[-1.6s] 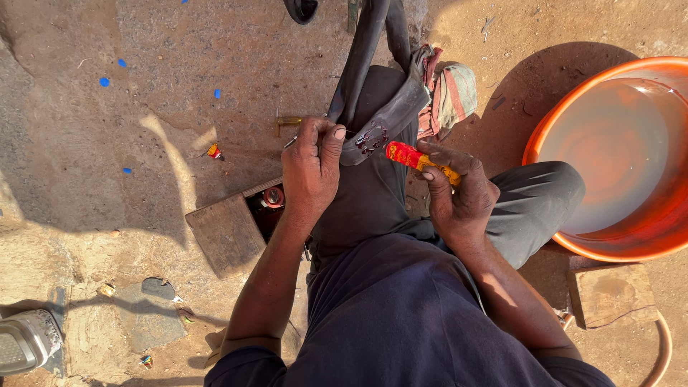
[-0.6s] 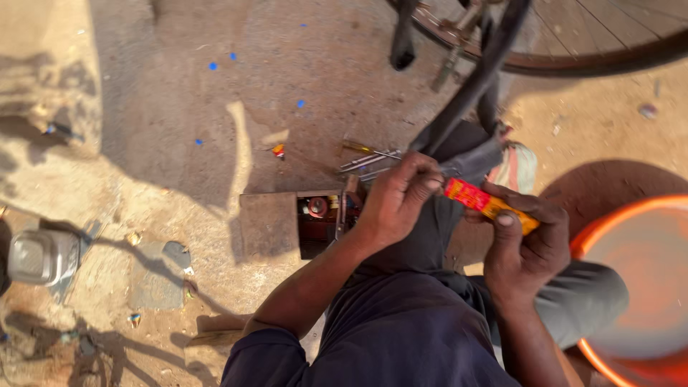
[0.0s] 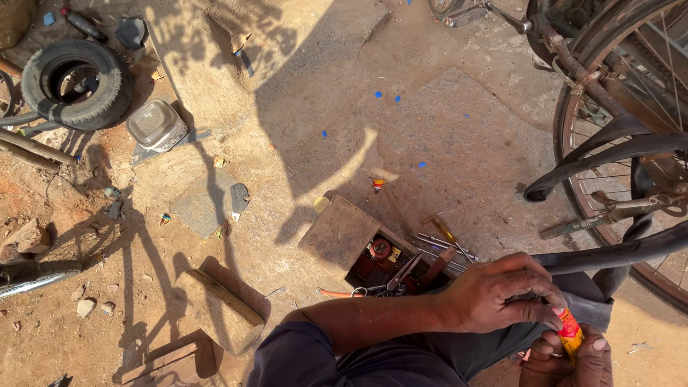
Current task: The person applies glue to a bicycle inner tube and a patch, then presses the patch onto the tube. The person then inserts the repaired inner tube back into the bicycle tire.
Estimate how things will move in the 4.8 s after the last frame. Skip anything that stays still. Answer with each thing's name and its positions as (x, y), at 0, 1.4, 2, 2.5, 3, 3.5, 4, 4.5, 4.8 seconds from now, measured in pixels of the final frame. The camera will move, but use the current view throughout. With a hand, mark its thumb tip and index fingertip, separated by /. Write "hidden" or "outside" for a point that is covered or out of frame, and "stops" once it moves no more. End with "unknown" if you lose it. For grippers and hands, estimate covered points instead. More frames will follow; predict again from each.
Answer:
black bicycle inner tube: (597, 263) (597, 263) (576, 311) (592, 325) (576, 319) (577, 314) (576, 310) (573, 309) (570, 309)
red and yellow glue tube: (568, 328) (568, 352) (554, 361) hidden hidden hidden hidden hidden hidden
left hand: (550, 322)/(555, 307) (545, 353)/(577, 312) (519, 292)/(515, 275) (541, 304)/(530, 287) (537, 299)/(525, 282) (531, 300)/(523, 281) (531, 296)/(523, 278) stops
right hand: (600, 344)/(576, 334) (594, 366)/(581, 342) (602, 331)/(641, 339) (519, 327)/(582, 313) (529, 340)/(587, 324) (531, 337)/(583, 318) (522, 333)/(576, 315) (518, 327)/(566, 309) (516, 324)/(566, 308)

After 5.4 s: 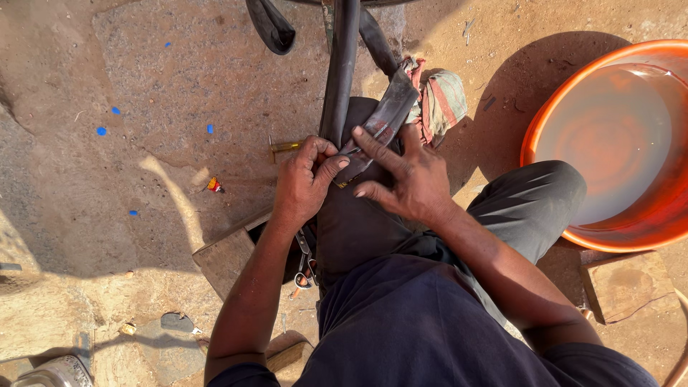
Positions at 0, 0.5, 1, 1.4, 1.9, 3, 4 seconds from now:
black bicycle inner tube: (374, 129) (373, 129) (368, 132) (367, 133) (366, 133) (362, 139) (348, 143)
red and yellow glue tube: hidden hidden hidden hidden hidden (412, 188) (404, 128)
left hand: (347, 163)/(333, 159) (342, 162)/(330, 157) (341, 162)/(330, 159) (339, 161)/(327, 158) (335, 160)/(322, 158) (384, 200)/(372, 187) (327, 176)/(345, 196)
right hand: (358, 204)/(361, 145) (362, 191)/(366, 131) (368, 187)/(378, 127) (371, 198)/(381, 139) (367, 213)/(365, 172) (441, 159)/(421, 141) (409, 124)/(420, 101)

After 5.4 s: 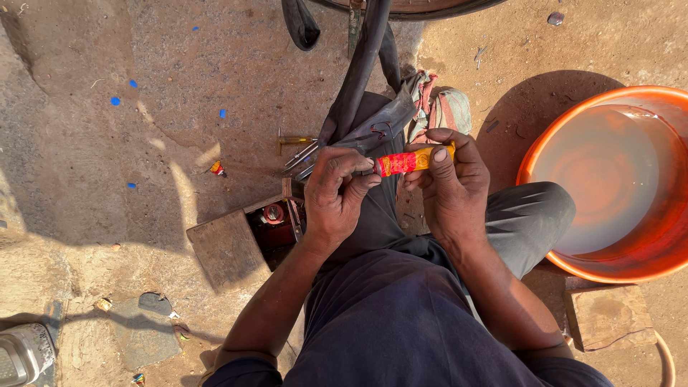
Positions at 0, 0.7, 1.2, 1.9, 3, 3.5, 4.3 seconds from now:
red and yellow glue tube: (412, 161) (415, 166) hidden hidden (402, 171) (398, 168) (403, 156)
left hand: (378, 177)/(368, 164) (390, 198)/(376, 160) (348, 142)/(336, 142) (348, 145)/(336, 149) (343, 140)/(333, 142) (342, 138)/(333, 142) (341, 134)/(332, 139)
right hand: (440, 150)/(431, 134) (444, 143)/(425, 135) (375, 182)/(383, 136) (372, 188)/(384, 138) (358, 203)/(363, 151) (353, 199)/(363, 147) (352, 190)/(365, 138)

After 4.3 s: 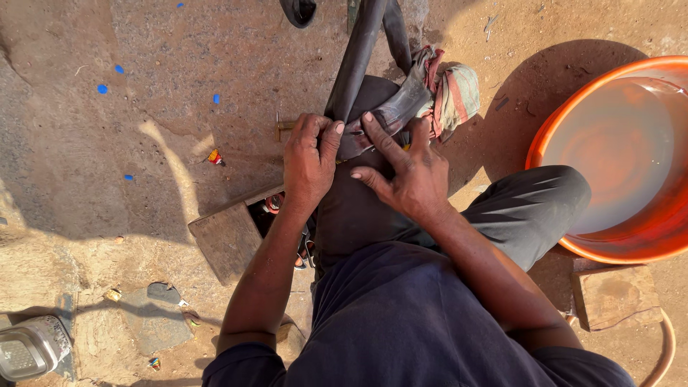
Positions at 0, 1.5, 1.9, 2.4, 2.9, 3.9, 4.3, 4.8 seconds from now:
red and yellow glue tube: (405, 146) hidden hidden hidden (414, 181) (410, 199) (408, 184) (364, 180)
left hand: (339, 124)/(331, 129) (330, 124)/(324, 132) (327, 122)/(320, 132) (328, 120)/(321, 127) (333, 118)/(323, 122) (409, 230)/(385, 210) (386, 216)/(383, 206) (351, 211)/(345, 191)
right hand: (353, 183)/(366, 129) (367, 175)/(386, 121) (361, 185)/(377, 135) (351, 192)/(362, 142) (376, 184)/(377, 149) (421, 198)/(422, 171) (430, 171)/(428, 149) (399, 188)/(415, 136)

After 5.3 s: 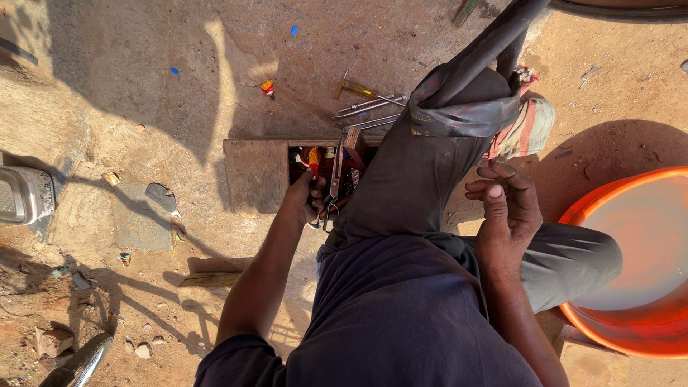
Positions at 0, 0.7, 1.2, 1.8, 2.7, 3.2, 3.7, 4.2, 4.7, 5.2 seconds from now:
black bicycle inner tube: (462, 113) (462, 113) (462, 113) (481, 111) (566, 148) (599, 137) (600, 138) (601, 136) (603, 135) (607, 136)
square black rubber patch: hidden (356, 179) (447, 198) (499, 197) (552, 221) (582, 222) (602, 191) (604, 184) (601, 183) (590, 178)
left hand: (308, 170)/(316, 176) (320, 120)/(370, 105) (405, 147)/(444, 123) (449, 154)/(480, 100) (533, 202)/(563, 165) (562, 200)/(616, 125) (548, 203)/(616, 127) (548, 203)/(618, 131) (550, 204)/(612, 131) (555, 203)/(612, 129)
right hand: (492, 183)/(494, 166) (420, 225)/(424, 194) (437, 220)/(452, 210) (502, 207)/(519, 192) (560, 231)/(577, 228) (592, 230)/(611, 229) (612, 201)/(631, 199) (611, 194)/(635, 192) (612, 190)/(645, 188) (608, 185)/(657, 185)

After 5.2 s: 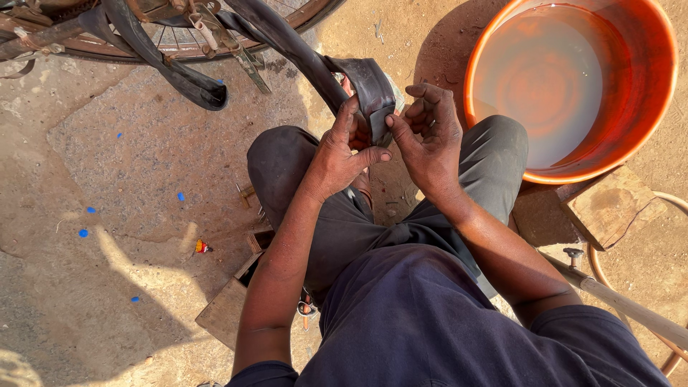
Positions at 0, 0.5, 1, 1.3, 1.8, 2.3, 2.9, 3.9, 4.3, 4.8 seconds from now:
black bicycle inner tube: (369, 88) (369, 89) (372, 90) (373, 89) (376, 90) (376, 88) (374, 89) (355, 95) (355, 98) (357, 101)
square black rubber patch: (381, 125) (380, 124) (382, 129) (383, 125) (387, 116) (383, 115) (382, 119) (366, 125) (375, 124) (377, 128)
left hand: (389, 155)/(358, 87) (390, 155)/(357, 84) (390, 158)/(366, 91) (391, 157)/(369, 92) (390, 159)/(369, 95) (389, 159)/(367, 93) (390, 158)/(365, 87) (375, 129)/(383, 113) (380, 131)/(380, 121) (380, 132)/(382, 122)
right hand: (390, 120)/(409, 91) (390, 126)/(399, 80) (392, 115)/(409, 60) (389, 113)/(403, 63) (371, 122)/(389, 72) (363, 136)/(399, 63) (371, 144)/(401, 68) (381, 134)/(400, 89) (380, 136)/(383, 95) (384, 134)/(383, 98)

